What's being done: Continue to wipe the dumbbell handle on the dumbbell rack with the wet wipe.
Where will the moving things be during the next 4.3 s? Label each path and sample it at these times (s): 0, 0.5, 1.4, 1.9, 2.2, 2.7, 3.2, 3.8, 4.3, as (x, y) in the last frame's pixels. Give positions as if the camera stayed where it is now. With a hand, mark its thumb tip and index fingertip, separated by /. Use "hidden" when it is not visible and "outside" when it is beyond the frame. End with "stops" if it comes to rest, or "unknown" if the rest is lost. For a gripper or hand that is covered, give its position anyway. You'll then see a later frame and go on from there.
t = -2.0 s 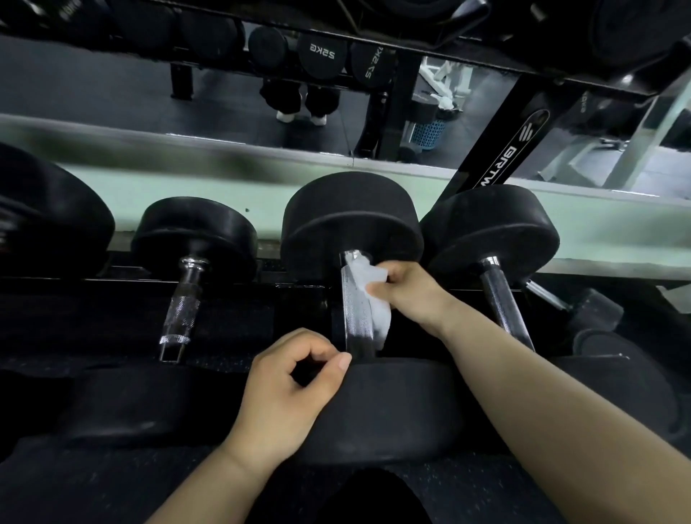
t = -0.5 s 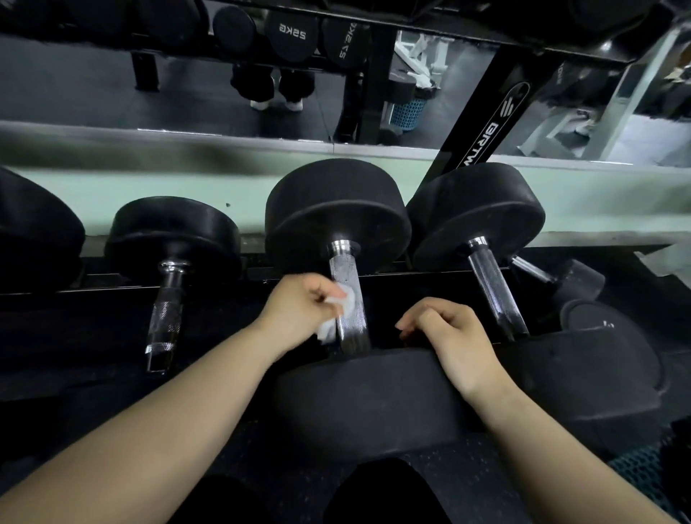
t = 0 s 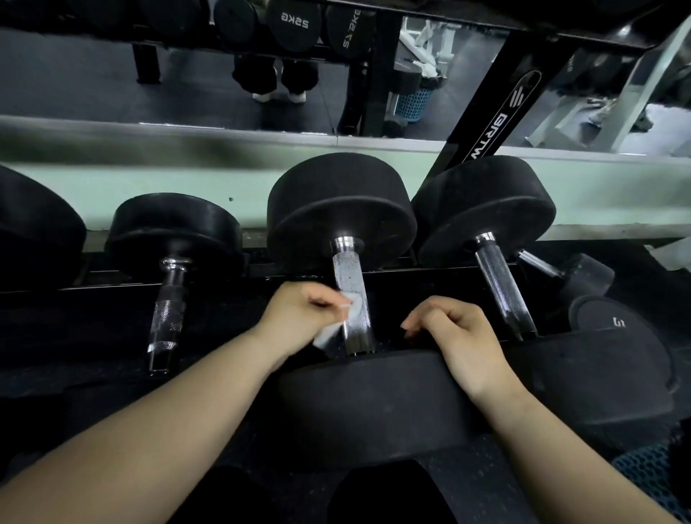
white wet wipe: (337, 321) (329, 315) (337, 299) (340, 323) (337, 301) (298, 312) (220, 324) (140, 298) (145, 302)
left hand: (345, 306)/(347, 298) (330, 266)/(343, 292) (330, 306)/(341, 272) (332, 324)/(353, 302) (335, 301)/(330, 267) (292, 300)/(302, 271) (175, 299)/(153, 260) (125, 377)/(121, 371) (122, 377)/(106, 379)
right hand: (416, 312)/(402, 331) (420, 320)/(412, 340) (424, 319)/(412, 336) (424, 317)/(412, 338) (426, 317)/(412, 334) (408, 303)/(401, 314) (223, 294)/(221, 291) (150, 306)/(141, 305) (152, 307)/(149, 303)

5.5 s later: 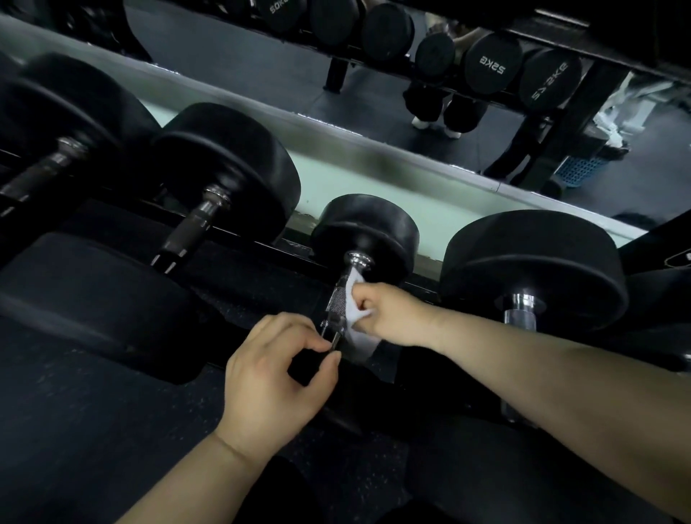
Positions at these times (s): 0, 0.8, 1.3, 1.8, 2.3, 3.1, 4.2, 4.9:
white wet wipe: (358, 316) (365, 311) hidden hidden (204, 209) (331, 280) (301, 309) (304, 326)
left hand: (337, 349)/(329, 344) (343, 347)/(302, 255) unknown
right hand: (354, 322)/(365, 314) (368, 305)/(368, 300) (544, 61)/outside (587, 303)/(578, 260) (339, 348)/(356, 330) (358, 369)/(343, 341) (357, 375)/(342, 340) (361, 375)/(346, 345)

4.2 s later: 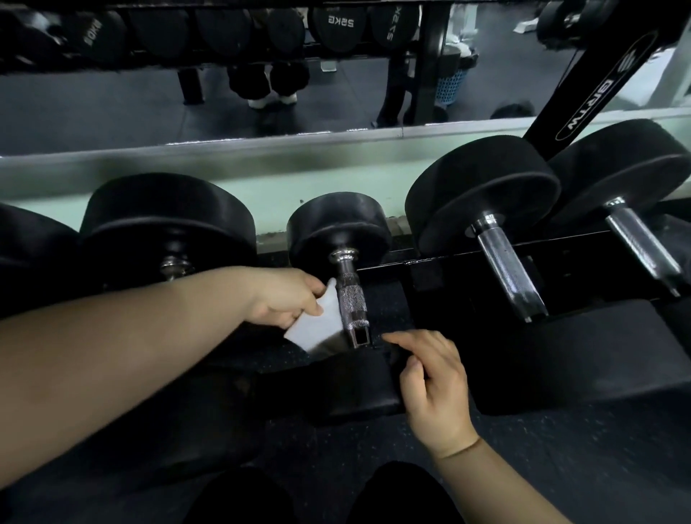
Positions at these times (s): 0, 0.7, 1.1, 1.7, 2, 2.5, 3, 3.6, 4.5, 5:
white wet wipe: (320, 325) (328, 338) (333, 310) (307, 335) (262, 304) (157, 332) (144, 324) (152, 321) (156, 329) (207, 278)
left hand: (319, 313)/(337, 307) (329, 333)/(357, 325) (330, 311)/(352, 299) (310, 330)/(334, 323) (267, 287)/(263, 287) (95, 353)/(88, 334) (43, 402)/(71, 391) (41, 395)/(67, 368) stops
right hand: (409, 352)/(381, 332) (412, 350)/(384, 333) (410, 343)/(383, 331) (410, 349)/(381, 335) (363, 352)/(364, 328) (194, 327)/(186, 339) (148, 317)/(141, 309) (156, 320)/(158, 319) (158, 338)/(143, 341) (196, 290)/(193, 283)

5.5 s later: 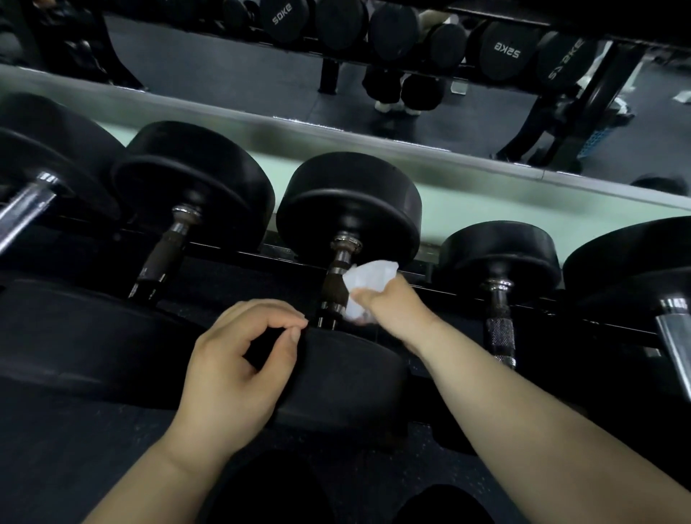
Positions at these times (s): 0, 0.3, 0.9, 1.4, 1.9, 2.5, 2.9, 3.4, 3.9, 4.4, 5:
white wet wipe: (367, 285) (369, 269) (381, 297) (333, 273) (319, 272) (315, 280) (314, 284) (339, 285) (338, 294) (336, 308) (275, 209)
left hand: (298, 328)/(313, 312) (298, 328)/(316, 310) (314, 340)/(330, 322) (314, 253)/(303, 262) (339, 261)/(329, 271) (323, 275)/(338, 262) (327, 280)/(337, 260) (334, 263)/(340, 257) (315, 282)/(337, 274) (314, 312)/(323, 299) (258, 196)/(281, 160)
right hand: (349, 293)/(340, 296) (356, 274)/(354, 267) (376, 285)/(366, 278) (379, 276)/(372, 269) (390, 312)/(365, 336) (397, 325)/(368, 344) (397, 325)/(368, 344) (399, 325)/(374, 348) (399, 323)/(376, 351) (402, 322)/(375, 350) (381, 259)/(392, 247)

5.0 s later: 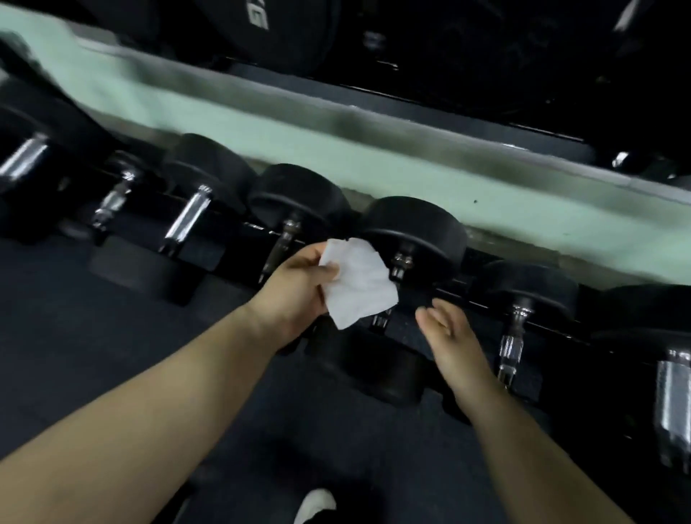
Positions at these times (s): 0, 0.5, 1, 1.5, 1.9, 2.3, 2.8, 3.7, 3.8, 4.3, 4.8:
white wet wipe: (356, 282) (270, 424) (283, 289) (263, 228) (251, 260) (251, 274) (297, 270) (281, 254) (277, 263) (275, 265) (245, 246)
left hand: (348, 272)/(363, 256) (242, 387)/(253, 381) (180, 278)/(180, 269) (229, 290)/(216, 281) (236, 294)/(216, 278) (238, 314)/(220, 289) (247, 290)/(227, 272) (246, 295)/(230, 275) (246, 295)/(231, 276) (250, 289)/(235, 265) (244, 247)/(243, 238)
right hand: (415, 306)/(427, 289) (276, 416)/(264, 399) (294, 286)/(283, 285) (274, 237)/(269, 236) (260, 262)/(253, 271) (261, 275)/(251, 279) (304, 267)/(294, 263) (273, 255)/(275, 254) (266, 267)/(268, 267) (270, 268)/(271, 269) (261, 246)/(253, 247)

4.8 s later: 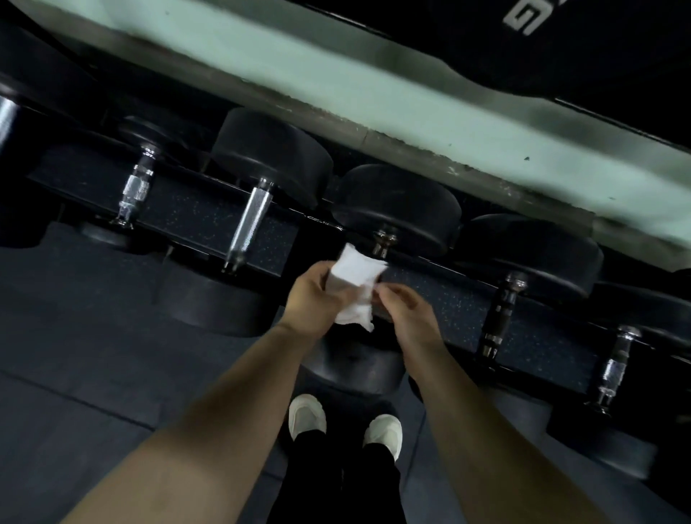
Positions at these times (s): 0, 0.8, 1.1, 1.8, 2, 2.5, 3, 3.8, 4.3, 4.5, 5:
white wet wipe: (355, 285) (361, 249) (366, 248) (355, 267) (368, 268) (361, 298) (284, 261) (269, 185) (33, 70) (0, 166) (148, 247)
left hand: (357, 288)/(346, 270) (356, 259)/(356, 256) (371, 235)/(369, 252) (365, 255)/(373, 252) (363, 251)/(371, 258) (358, 278)/(364, 285) (270, 234)/(298, 228) (239, 173)/(246, 170) outside (15, 109)/(1, 119) (155, 230)/(159, 224)
right hand: (377, 288)/(368, 289) (387, 320)/(377, 337) (387, 320)/(376, 335) (386, 321)/(377, 338) (387, 320)/(376, 333) (389, 322)/(377, 334) (369, 288)/(363, 283) (296, 193)/(272, 175) (76, 104)/(36, 73) (60, 175)/(24, 131) (154, 238)/(167, 228)

